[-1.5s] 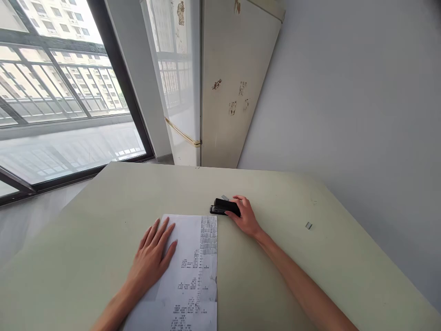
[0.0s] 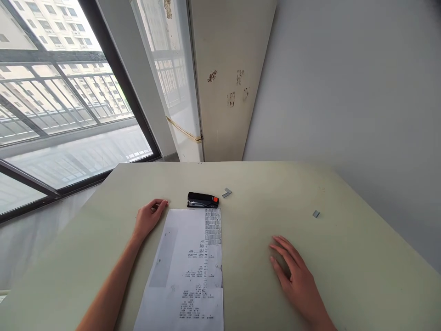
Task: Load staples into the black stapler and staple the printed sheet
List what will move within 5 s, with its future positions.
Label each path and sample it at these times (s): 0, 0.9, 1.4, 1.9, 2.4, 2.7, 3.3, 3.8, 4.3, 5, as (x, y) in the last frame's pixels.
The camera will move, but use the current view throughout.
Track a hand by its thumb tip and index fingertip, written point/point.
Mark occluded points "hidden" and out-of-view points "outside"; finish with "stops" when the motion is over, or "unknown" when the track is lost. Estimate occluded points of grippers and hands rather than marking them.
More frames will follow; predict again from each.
black stapler: (203, 200) (203, 200) (203, 200) (204, 200) (243, 229) (261, 247) stops
strip of staples: (225, 195) (225, 195) (225, 195) (225, 195) (225, 195) (225, 195) (225, 195) (225, 195) (225, 195) (230, 223)
left hand: (166, 202)/(166, 207) (166, 204)/(167, 207) (168, 201)/(168, 204) (204, 202)/(201, 195) (243, 233)/(240, 224) (260, 254)/(259, 238) (245, 257)/(244, 238) (236, 250)/(237, 246) (233, 230)/(231, 222) (231, 222)/(233, 222)
right hand: (274, 261)/(269, 248) (275, 261)/(270, 250) (276, 260)/(271, 248) (277, 259)/(271, 248) (284, 254)/(276, 243) (294, 242)/(281, 236) (281, 241)/(273, 239) (267, 256)/(266, 246) (270, 252)/(268, 243) (271, 251)/(269, 242)

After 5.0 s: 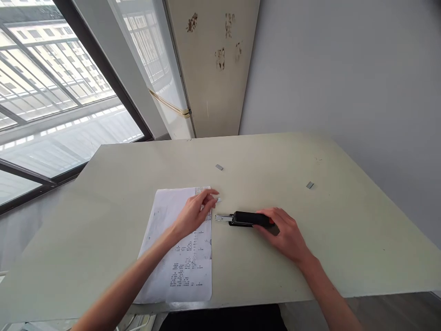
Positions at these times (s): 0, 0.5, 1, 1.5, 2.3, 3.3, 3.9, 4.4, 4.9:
printed paper sheet: (178, 241) (178, 241) (178, 241) (178, 241) (178, 240) (207, 251) (197, 255) (191, 255) (183, 247)
strip of staples: (215, 200) (217, 216) (223, 216) hidden hidden hidden hidden hidden hidden
left hand: (216, 199)/(219, 198) (219, 217)/(221, 214) (223, 222)/(223, 214) (233, 230)/(229, 222) (197, 188)/(193, 187) (218, 196)/(217, 190) (231, 274)/(238, 239) (235, 275)/(239, 239) (236, 273)/(239, 238)
right hand: (257, 224)/(256, 215) (257, 224)/(255, 215) (257, 223)/(256, 214) (253, 225)/(252, 217) (253, 224)/(253, 216) (259, 221)/(256, 213) (238, 204)/(235, 198) (235, 202)/(235, 198) (235, 203)/(236, 198)

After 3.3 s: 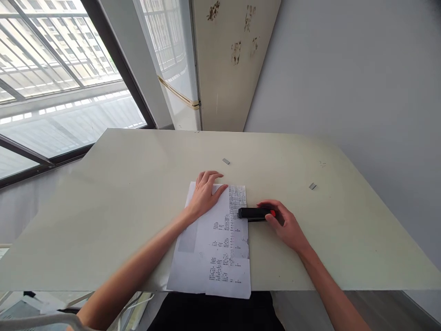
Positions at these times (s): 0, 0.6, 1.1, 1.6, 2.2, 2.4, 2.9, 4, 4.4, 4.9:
black stapler: (258, 214) (252, 215) (250, 216) (248, 216) (247, 217) (246, 218) (248, 216) (252, 214) (252, 216) (239, 221)
printed paper sheet: (214, 236) (206, 237) (202, 236) (197, 228) stops
left hand: (225, 187)/(225, 181) (234, 260)/(243, 228) (237, 261)/(243, 229) (239, 260)/(243, 228) (239, 260)/(243, 228) (239, 260)/(243, 228) (235, 256)/(241, 228) (200, 233)/(207, 232) (201, 212)/(203, 206) (207, 183)/(215, 186)
right hand: (265, 213)/(261, 206) (246, 195)/(241, 191) (243, 194)/(241, 191) (242, 194)/(241, 191) (242, 197)/(242, 192) (243, 199)/(241, 190) (242, 197)/(239, 188) (275, 210)/(267, 204) (259, 221)/(260, 211) (250, 223)/(245, 226)

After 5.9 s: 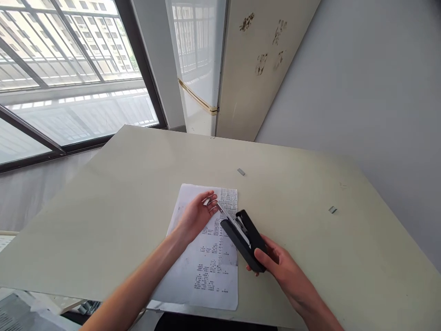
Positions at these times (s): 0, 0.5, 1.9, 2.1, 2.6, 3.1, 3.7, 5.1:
black stapler: (246, 240) (244, 212) (217, 172) stops
strip of staples: hidden hidden (203, 201) (213, 203) (326, 214) (337, 213) stops
left hand: (211, 193)/(212, 195) (213, 203)/(217, 188) (195, 186)/(212, 186) (197, 186)/(216, 189) (216, 199)/(218, 204) (189, 195)/(189, 195) (191, 197)/(191, 185) (189, 198)/(192, 186)
right hand: (254, 247)/(245, 238) (246, 221)/(249, 206) (204, 207)/(206, 199) (215, 208)/(218, 201) (324, 218)/(329, 218) (339, 223)/(346, 220) (327, 231)/(326, 230) (266, 204)/(264, 202)

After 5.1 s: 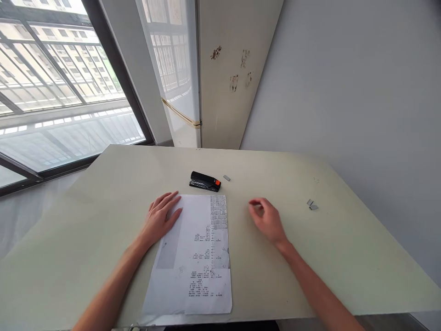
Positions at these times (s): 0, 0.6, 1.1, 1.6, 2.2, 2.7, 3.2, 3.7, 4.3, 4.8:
black stapler: (205, 182) (211, 184) (258, 234) (262, 238) stops
left hand: (180, 210)/(182, 198) (179, 211)/(181, 198) (180, 210)/(180, 197) (179, 207)/(173, 190) (179, 205)/(176, 192) (180, 206)/(177, 192) (212, 195)/(216, 191) (228, 179)/(227, 181) (222, 222)/(225, 214) (247, 234)/(247, 232)
right hand: (252, 206)/(250, 204) (212, 187)/(211, 182) (261, 238)/(257, 230) (276, 242)/(271, 230) (288, 238)/(277, 235) (286, 237)/(280, 235) (272, 241)/(273, 232) (270, 242)/(272, 231) (271, 242)/(272, 233) (288, 235)/(278, 231)

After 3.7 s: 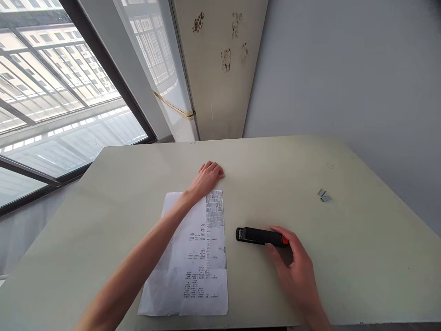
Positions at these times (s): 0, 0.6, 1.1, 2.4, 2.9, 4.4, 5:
strip of staples: (224, 175) hidden hidden (210, 220) (226, 231) (235, 234) hidden
left hand: (223, 174)/(223, 176) (216, 225)/(218, 215) (243, 237)/(244, 234) (206, 222)/(208, 215) (222, 232)/(223, 230) (237, 252)/(227, 239) (250, 250)/(239, 243)
right hand: (269, 244)/(272, 230) (270, 244)/(273, 232) (290, 236)/(280, 230) (264, 244)/(271, 230) stops

